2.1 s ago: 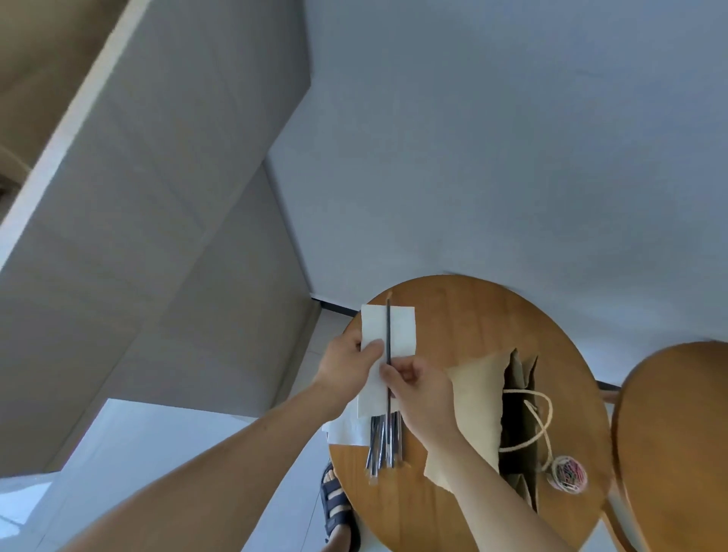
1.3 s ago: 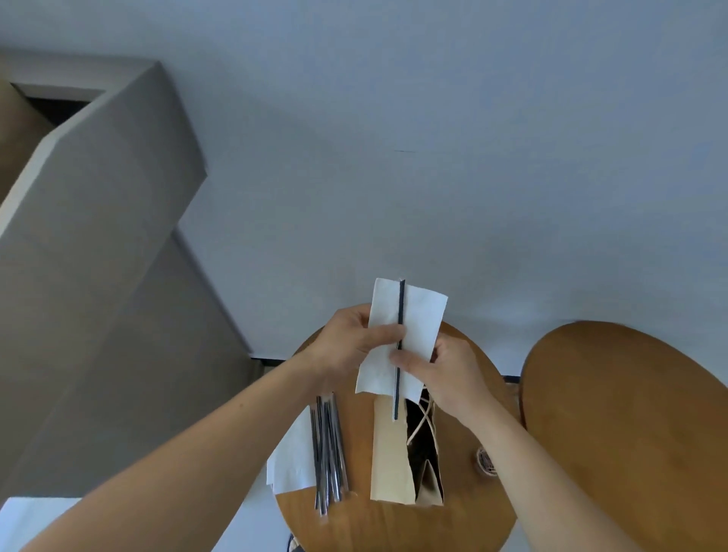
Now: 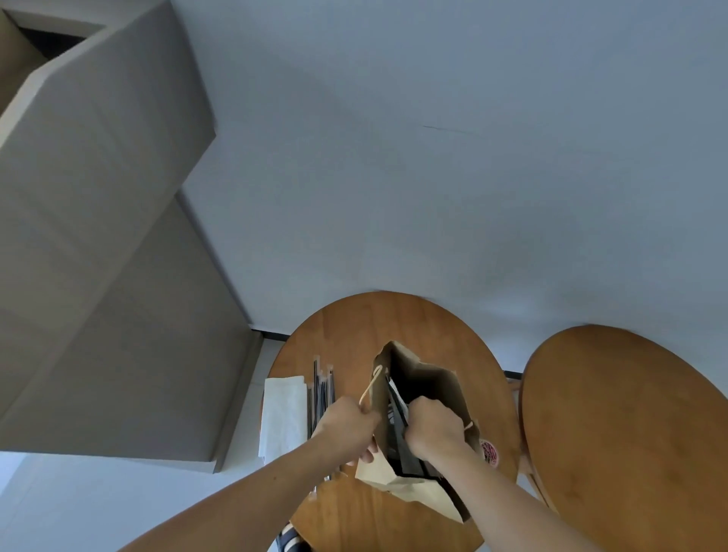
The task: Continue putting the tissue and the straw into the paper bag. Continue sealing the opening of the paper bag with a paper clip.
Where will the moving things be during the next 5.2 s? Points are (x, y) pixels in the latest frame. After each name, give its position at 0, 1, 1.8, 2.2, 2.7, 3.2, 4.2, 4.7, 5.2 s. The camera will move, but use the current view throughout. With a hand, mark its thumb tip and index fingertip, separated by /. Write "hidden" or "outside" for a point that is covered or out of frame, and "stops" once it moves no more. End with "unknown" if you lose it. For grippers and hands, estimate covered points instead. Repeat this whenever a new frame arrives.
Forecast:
brown paper bag with handles: (416, 435) (406, 431) (408, 427) (404, 426) (414, 408) (413, 398) (427, 394) (437, 385) (438, 385)
left hand: (370, 416)/(372, 442) (368, 416)/(371, 413) (452, 473)/(418, 410) (415, 474)/(408, 471) (390, 401)/(394, 403) (401, 447)/(367, 412) (414, 371)/(411, 383) (414, 363)/(411, 375) (416, 369)/(411, 376)
right hand: (411, 418)/(410, 426) (399, 372)/(406, 358) (435, 401)/(418, 402) (428, 425)/(420, 421) (443, 371)/(432, 361) (439, 371)/(429, 352) (452, 363)/(446, 347) (497, 446)/(503, 462) (482, 453)/(480, 459)

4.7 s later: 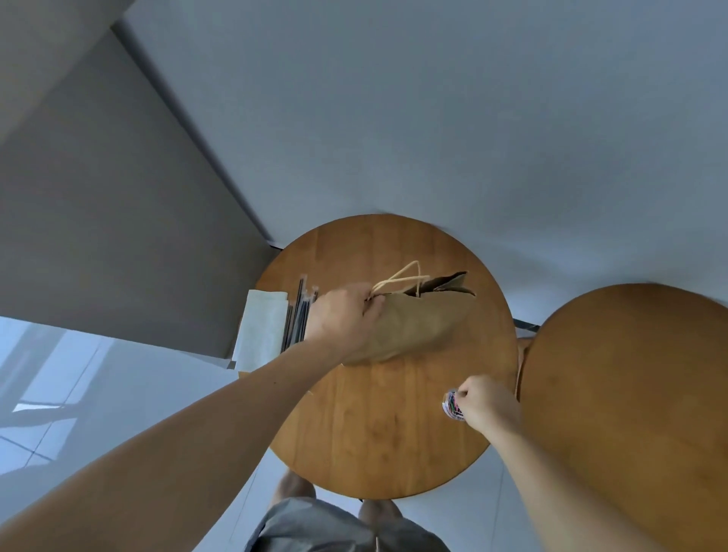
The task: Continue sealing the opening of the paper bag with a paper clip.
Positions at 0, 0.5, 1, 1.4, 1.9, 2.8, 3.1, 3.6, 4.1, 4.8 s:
brown paper bag with handles: (407, 321) (409, 320) (407, 325) (386, 330) (385, 333) (386, 328) (386, 329) (392, 331) (394, 333) (400, 326)
small pink paper clip: hidden hidden (436, 362) (388, 299) (389, 300) (386, 285) (385, 287) (390, 297) (389, 302) (395, 301)
left hand: (375, 290)/(372, 303) (375, 298)/(372, 305) (376, 300)/(376, 312) (372, 298)/(374, 311) (373, 299)/(371, 311) (369, 294)/(369, 299) (371, 292)/(373, 300) (376, 295)/(373, 309) (376, 298)/(376, 310) (338, 333)/(339, 329)
right hand: (472, 398)/(471, 416) (458, 402)/(455, 408) (433, 367)/(435, 360) (389, 299)/(394, 300) (391, 298)/(400, 300) (388, 283)/(381, 279) (383, 285)/(378, 285) (386, 296)/(389, 291) (387, 300)/(391, 295) (447, 309)/(446, 273)

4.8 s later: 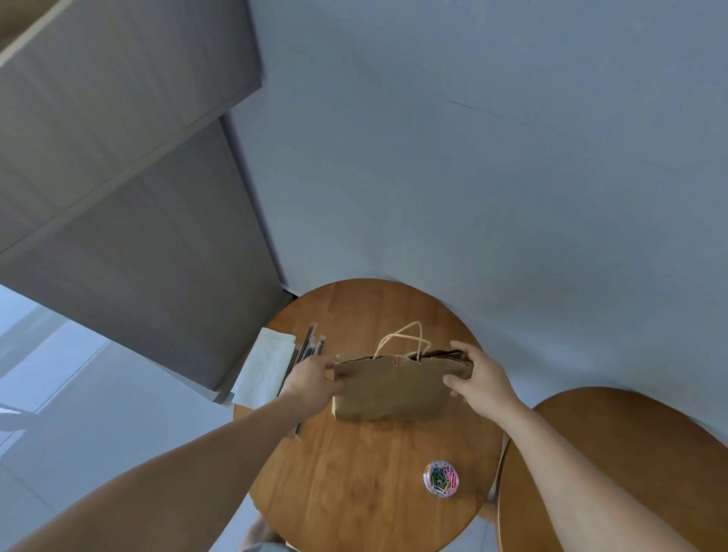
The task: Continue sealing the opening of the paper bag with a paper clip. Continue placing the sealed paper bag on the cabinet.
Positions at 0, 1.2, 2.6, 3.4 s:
brown paper bag with handles: (398, 386) outside outside outside
small pink paper clip: (397, 362) outside outside outside
left hand: (341, 381)/(343, 378) outside outside outside
right hand: (443, 378)/(446, 344) outside outside outside

